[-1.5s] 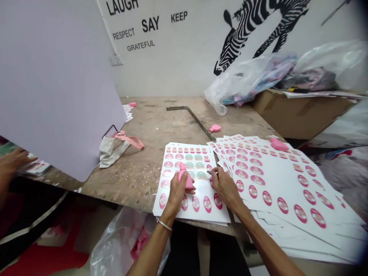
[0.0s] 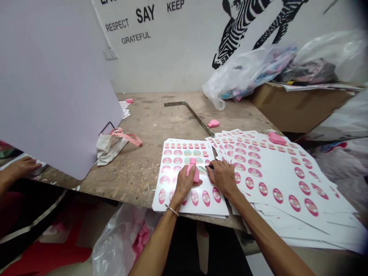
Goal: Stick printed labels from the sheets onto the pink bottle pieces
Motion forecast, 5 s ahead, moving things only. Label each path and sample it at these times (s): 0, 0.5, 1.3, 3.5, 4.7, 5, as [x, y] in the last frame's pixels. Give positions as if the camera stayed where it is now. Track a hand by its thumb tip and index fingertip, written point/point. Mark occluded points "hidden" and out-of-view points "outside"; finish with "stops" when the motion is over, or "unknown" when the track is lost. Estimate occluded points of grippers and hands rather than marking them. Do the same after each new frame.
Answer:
pink bottle piece: [214, 123] [214, 123] [214, 123] [221, 122] [182, 172] [183, 172]
small black-handled label tool: [209, 167] [215, 165] [206, 173] [228, 121] [200, 169] [198, 169]
green oval label: [201, 169] [202, 165] [190, 172] hidden hidden hidden
left hand: [197, 165]/[196, 169] [188, 163]/[196, 168] [179, 163]/[195, 165] unknown
right hand: [206, 167]/[209, 168] [207, 164]/[208, 165] [198, 171]/[196, 167] [221, 121]/[225, 123] [199, 168]/[199, 170] [198, 169]/[198, 171]

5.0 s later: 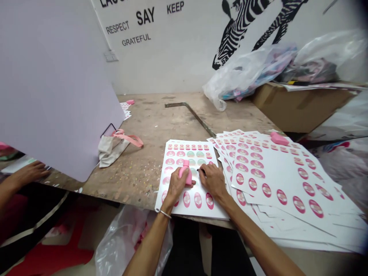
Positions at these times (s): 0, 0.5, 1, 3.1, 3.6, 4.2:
pink bottle piece: [279, 139] [279, 139] [279, 139] [253, 137] [177, 185] [184, 183]
small black-handled label tool: [201, 170] [200, 172] [202, 172] [269, 142] [208, 182] [204, 183]
left hand: [189, 168]/[189, 171] [187, 168]/[188, 171] [172, 164]/[189, 167] [208, 176]/[202, 175] [181, 181]/[180, 182] [189, 180]/[186, 179]
right hand: [201, 170]/[201, 172] [197, 171]/[200, 171] [194, 170]/[193, 168] [247, 145]/[258, 142] [207, 179]/[208, 180] [201, 182]/[203, 184]

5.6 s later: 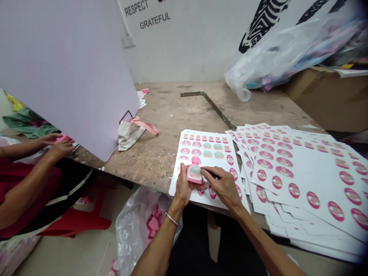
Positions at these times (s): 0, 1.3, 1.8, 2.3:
pink bottle piece: [194, 172] [141, 233] hidden hidden
small black-handled label tool: [212, 174] hidden hidden [275, 173]
green oval label: [195, 173] [138, 238] hidden hidden
left hand: [183, 163]/[198, 166] [146, 225]/[145, 231] [167, 235]/[171, 236] [154, 206]/[158, 208]

